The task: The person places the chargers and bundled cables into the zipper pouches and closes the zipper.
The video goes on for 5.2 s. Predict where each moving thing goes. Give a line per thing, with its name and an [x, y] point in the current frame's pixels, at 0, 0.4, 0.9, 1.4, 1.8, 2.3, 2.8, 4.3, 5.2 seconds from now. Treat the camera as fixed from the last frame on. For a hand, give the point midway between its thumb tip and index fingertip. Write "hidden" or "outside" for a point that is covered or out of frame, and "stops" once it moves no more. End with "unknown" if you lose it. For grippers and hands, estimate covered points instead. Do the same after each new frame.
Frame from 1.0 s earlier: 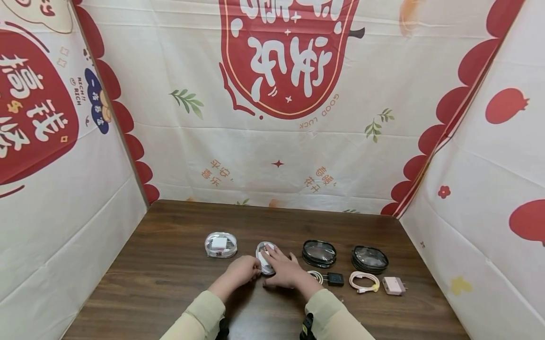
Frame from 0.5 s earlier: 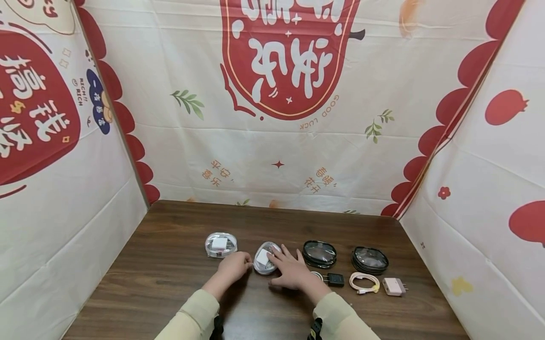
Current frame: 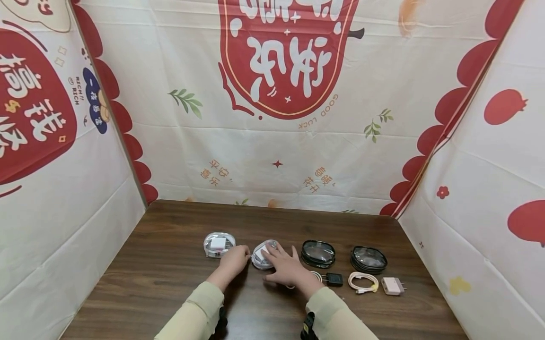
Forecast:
left hand: [258, 257] [257, 258] [256, 261] [258, 264] [262, 268] [263, 269] [257, 261] [257, 258] [259, 264]

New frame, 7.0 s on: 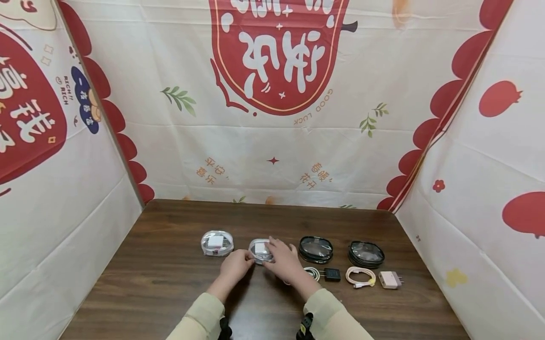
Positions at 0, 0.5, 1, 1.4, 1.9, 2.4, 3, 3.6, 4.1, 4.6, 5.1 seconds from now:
black-rimmed clear zipper pouch: [316, 249] [316, 249] [316, 249] [316, 249] [316, 249] [316, 249] [315, 248] [307, 248] [303, 250] stops
left hand: [262, 262] [256, 254] [256, 250] [252, 247] [250, 244] [280, 246] [304, 250] [300, 248] [298, 249] [298, 248] [297, 245]
right hand: [272, 253] [286, 253] [282, 252] [278, 249] [282, 248] [311, 248] [339, 248] [332, 248] [328, 248] stops

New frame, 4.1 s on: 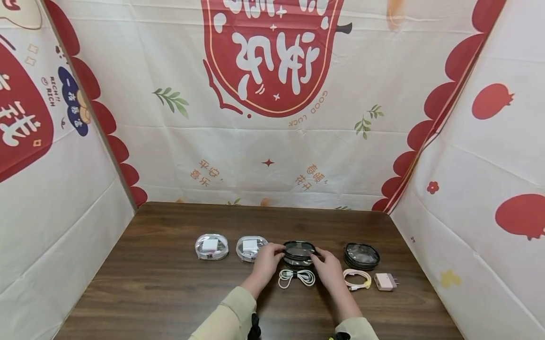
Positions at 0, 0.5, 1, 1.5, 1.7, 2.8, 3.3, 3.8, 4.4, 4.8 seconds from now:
bundled white cable: [295, 276] [295, 276] [295, 276] [295, 276] [295, 276] [291, 281] [298, 273] [303, 262] [294, 264] [294, 264]
right hand: [324, 251] [322, 253] [320, 252] [321, 254] [322, 258] [315, 284] [325, 274] [329, 264] [320, 263] [319, 260]

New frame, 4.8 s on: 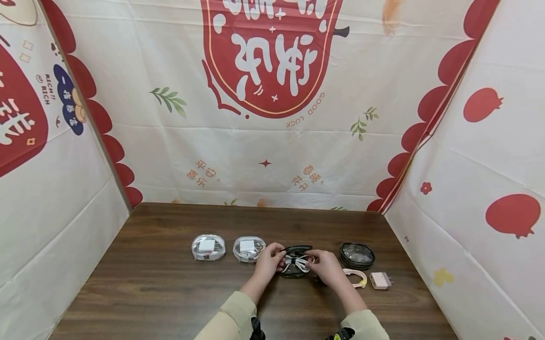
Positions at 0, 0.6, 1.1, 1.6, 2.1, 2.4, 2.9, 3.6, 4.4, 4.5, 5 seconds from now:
right hand: [316, 259] [315, 265] [314, 260] [309, 258] [309, 258] [308, 262] [309, 267] [308, 267] [308, 266] [312, 265] [330, 272]

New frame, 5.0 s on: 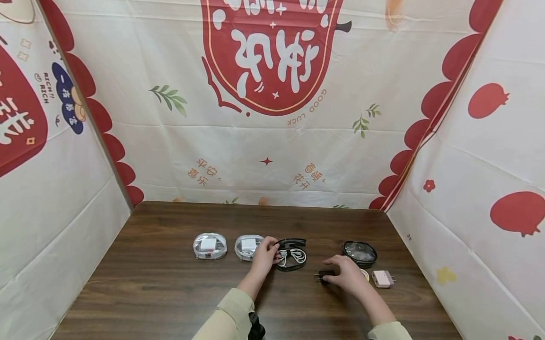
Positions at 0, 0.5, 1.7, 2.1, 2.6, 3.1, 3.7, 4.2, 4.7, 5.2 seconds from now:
black-rimmed clear zipper pouch: [290, 255] [291, 258] [300, 262] [300, 263] [300, 263] [300, 264] [298, 265] [298, 267] stops
bundled white cable: [290, 256] [291, 259] [293, 265] stops
black charger plug: [327, 276] [326, 276] [307, 267] [303, 268] [302, 269] [301, 270] hidden hidden hidden hidden
left hand: [288, 245] [289, 246] [299, 250] [298, 251] [299, 252] [297, 251] [296, 255] [297, 261] [294, 255] [295, 257]
right hand: [332, 270] [338, 277] [317, 267] [313, 270] [312, 272] [321, 263] [310, 256] [304, 264] [303, 268] [304, 274]

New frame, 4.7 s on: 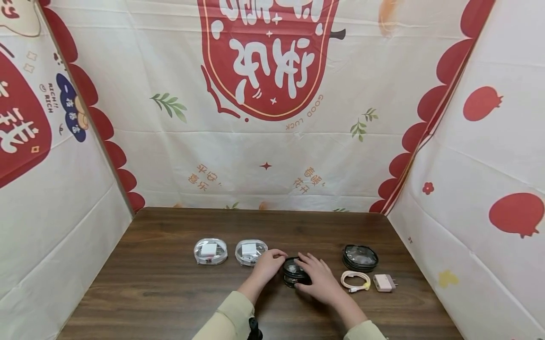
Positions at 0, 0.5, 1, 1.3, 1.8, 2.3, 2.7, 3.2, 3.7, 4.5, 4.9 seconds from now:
left hand: [294, 258] [295, 261] [293, 266] [294, 266] [294, 266] [292, 270] [290, 276] [290, 280] [292, 271] [290, 270] [291, 275]

